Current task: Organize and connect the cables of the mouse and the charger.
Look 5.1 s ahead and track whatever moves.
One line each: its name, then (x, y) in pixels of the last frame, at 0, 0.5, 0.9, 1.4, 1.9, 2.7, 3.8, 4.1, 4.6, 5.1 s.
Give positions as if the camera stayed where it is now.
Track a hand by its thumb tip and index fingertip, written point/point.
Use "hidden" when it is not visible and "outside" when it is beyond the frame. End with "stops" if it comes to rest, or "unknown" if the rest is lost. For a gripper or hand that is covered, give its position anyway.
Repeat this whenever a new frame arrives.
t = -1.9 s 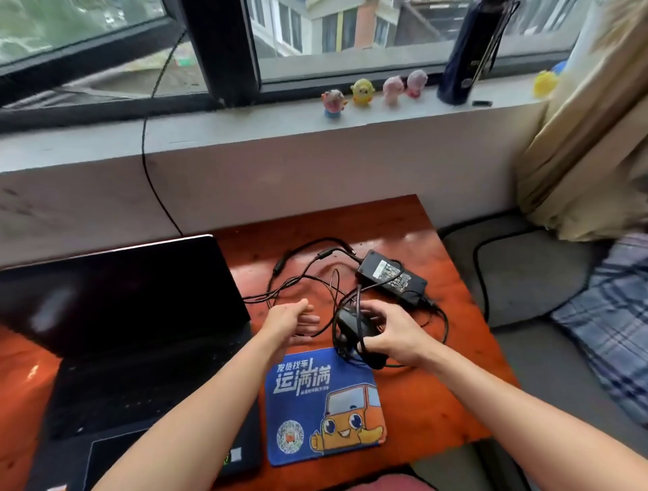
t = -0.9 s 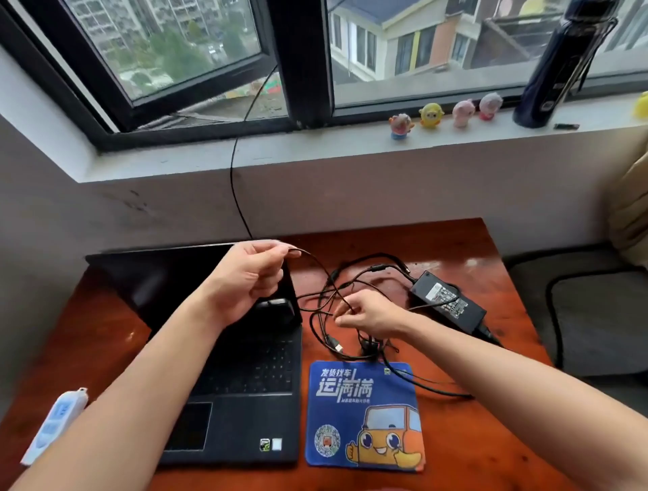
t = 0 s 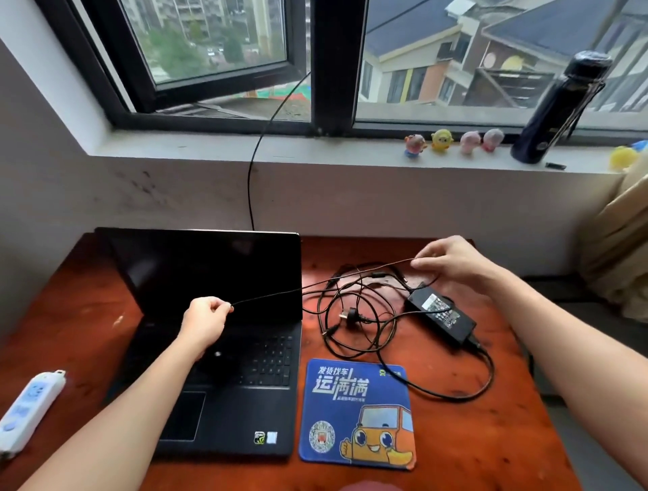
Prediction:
black wired mouse: (216, 358) (243, 414) (254, 427) (252, 414) (250, 414) (258, 408) (241, 425) (242, 416) (244, 425) (204, 364)
left hand: (228, 304)/(235, 312) (301, 331)/(303, 329) (340, 259)/(340, 275) (297, 265)/(303, 265) (323, 230)/(325, 243) (339, 279)/(339, 285) (257, 320)/(258, 327) (199, 358)/(201, 365) (261, 436)/(230, 413) (197, 378)/(187, 370)
right hand: (411, 266)/(414, 267) (408, 316)/(407, 321) (433, 318)/(439, 319) (398, 224)/(393, 227) (415, 277)/(417, 278) (505, 132)/(479, 149) (414, 282)/(415, 287) (303, 292)/(295, 301) (250, 339)/(268, 315) (292, 340)/(288, 347)

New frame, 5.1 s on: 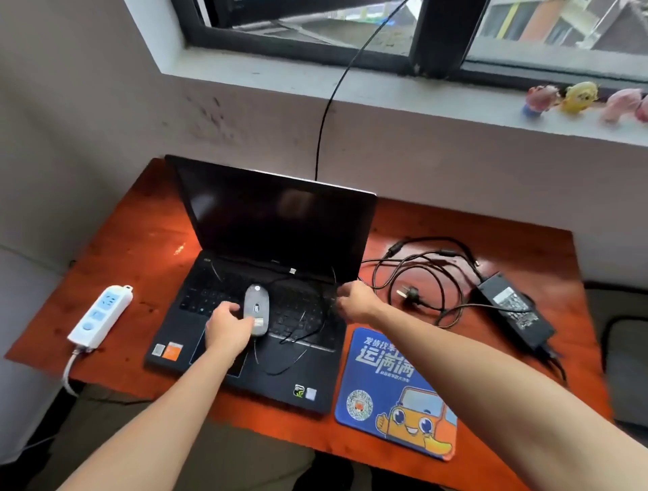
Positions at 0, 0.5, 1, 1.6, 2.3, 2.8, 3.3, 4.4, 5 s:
black laptop charger with cables: (513, 310) (513, 315) (510, 317) (587, 289) (577, 306) (578, 306) (586, 312) (591, 305) (560, 322)
left hand: (248, 320)/(239, 310) (365, 286)/(367, 284) (395, 291)/(376, 265) (435, 205)/(430, 175) (454, 103)/(467, 128) (443, 143)/(449, 166) (400, 231)/(399, 225) (450, 249)/(448, 221) (452, 173)/(424, 191)
right hand: (345, 304)/(340, 310) (487, 256)/(477, 255) (466, 254)/(471, 258) (605, 131)/(604, 129) (486, 310)/(482, 280) (540, 200)/(516, 227) outside (600, 185)/(571, 202) (483, 297)/(481, 294)

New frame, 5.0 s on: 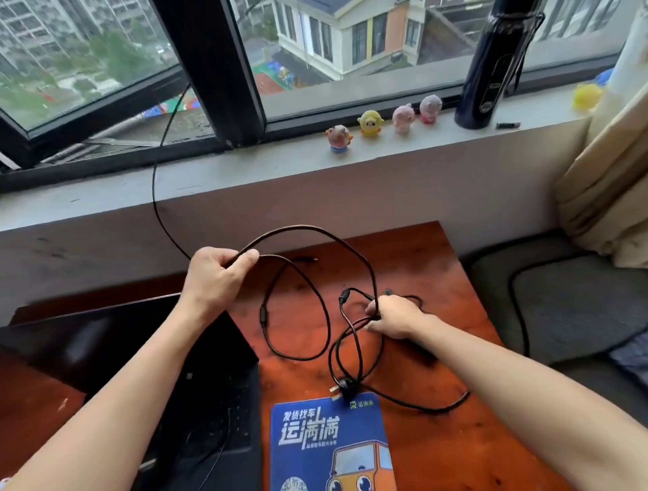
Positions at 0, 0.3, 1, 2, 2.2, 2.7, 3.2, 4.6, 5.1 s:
black laptop charger with cables: (413, 338) (408, 327) (409, 336) (418, 356) (421, 350) (418, 350) (423, 355) (414, 345) (422, 354)
left hand: (254, 250)/(229, 281) (212, 246)/(195, 289) (196, 238)/(191, 273) (221, 173)/(231, 202) (209, 209)/(219, 231) (356, 288)/(362, 305) (338, 284)/(339, 305) (315, 273)/(315, 290) (353, 275)/(360, 278)
right hand: (365, 328)/(367, 322) (386, 262)/(393, 269) (402, 297)/(405, 305) (427, 226)/(439, 250) (449, 283)/(463, 299) (394, 270)/(398, 278) (420, 282)/(408, 304) (567, 239)/(549, 244) (448, 287)/(434, 284)

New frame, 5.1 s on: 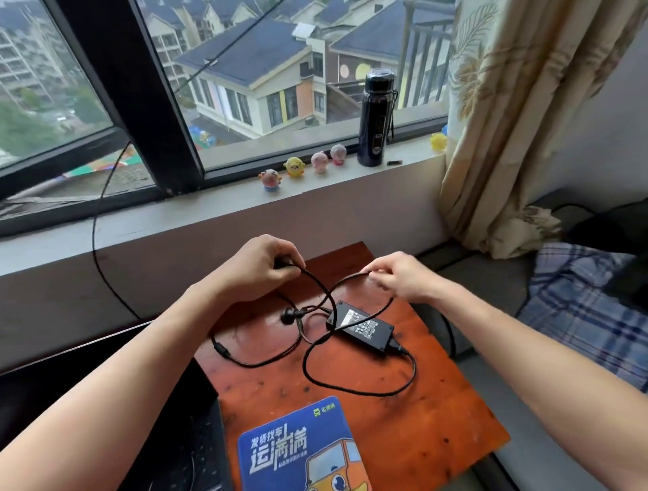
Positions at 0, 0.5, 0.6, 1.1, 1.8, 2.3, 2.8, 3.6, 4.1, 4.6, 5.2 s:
black laptop charger with cables: (360, 327) (363, 322) (362, 321) (353, 325) (337, 313) (211, 377) (62, 308) outside outside outside outside
left hand: (297, 271)/(303, 272) (254, 277)/(254, 272) (244, 279)/(243, 277) (207, 250)/(213, 242) (53, 259)/(67, 251) outside outside outside outside outside outside
right hand: (370, 275)/(361, 276) (296, 328)/(303, 317) (307, 329)/(294, 304) (397, 300)/(384, 300) (260, 208)/(274, 224) (190, 269)/(194, 262) outside outside outside outside outside

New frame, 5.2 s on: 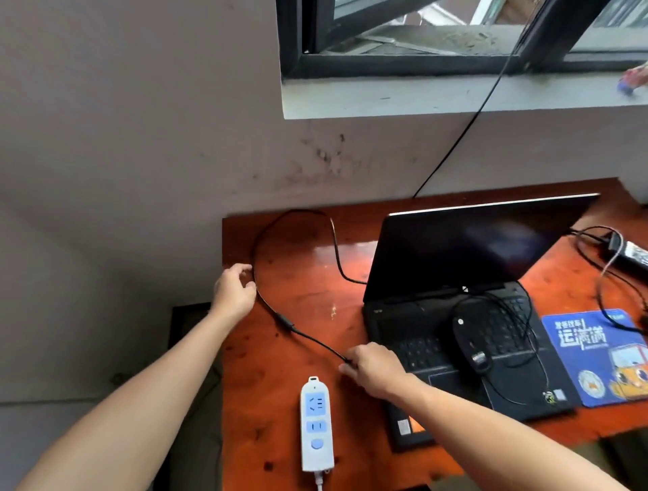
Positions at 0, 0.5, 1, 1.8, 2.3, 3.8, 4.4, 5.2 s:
black laptop charger with cables: (630, 255) (611, 250) (270, 302) (270, 283) (274, 281) (623, 257) stops
black laptop: (451, 296) (451, 296) (451, 296) (451, 296) (451, 296) (451, 296) (451, 300) (426, 301)
white power strip: (316, 425) (316, 425) (316, 425) (316, 425) (316, 425) (265, 451) (254, 418) (254, 418)
left hand: (251, 282)/(250, 267) (318, 344)/(316, 333) (348, 330)/(348, 327) (342, 323)/(348, 319) (350, 316)/(347, 319) (290, 407)/(262, 378) (384, 365)/(366, 352) (368, 360)/(357, 346)
right hand: (339, 364)/(351, 366) (387, 342)/(381, 331) (387, 345)/(389, 322) (386, 345)/(388, 321) (386, 345)/(389, 321) (389, 376)/(389, 351) (535, 316)/(538, 316) (507, 318)/(503, 320)

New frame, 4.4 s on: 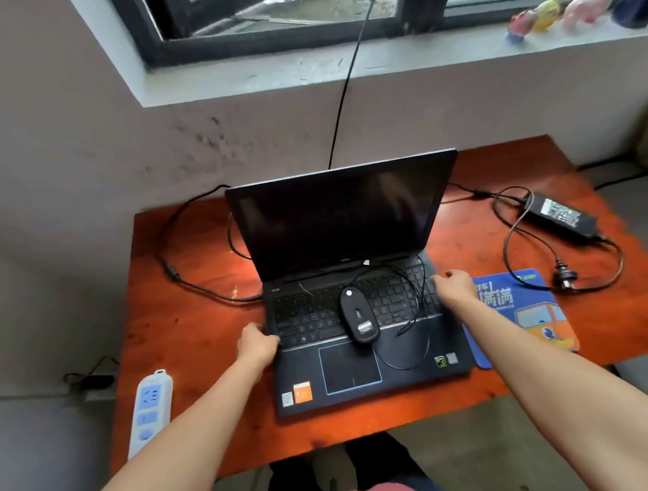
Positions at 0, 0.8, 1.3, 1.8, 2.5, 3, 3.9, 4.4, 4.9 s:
black laptop charger with cables: (560, 217) (560, 217) (560, 217) (560, 217) (538, 214) (572, 190) (614, 113) (518, 98) (384, 155)
black laptop: (349, 271) (322, 273) stops
blue cartoon mouse pad: (516, 317) (516, 317) (498, 319) (478, 328) (466, 314) stops
left hand: (279, 339)/(266, 329) (254, 335)/(247, 323) (419, 293)/(412, 280) (455, 319)/(448, 293) (440, 280)/(438, 276) (505, 250)/(490, 235) outside/(524, 18) (337, 6)/(332, 27) (251, 83)/(249, 86)
right hand: (434, 280)/(443, 279) (408, 284)/(408, 287) (536, 294)/(536, 294) (524, 300)/(529, 291) (542, 233)/(560, 202) (591, 191)/(572, 197) (591, 107)/(568, 111) (494, 98)/(492, 105) (373, 165)/(370, 170)

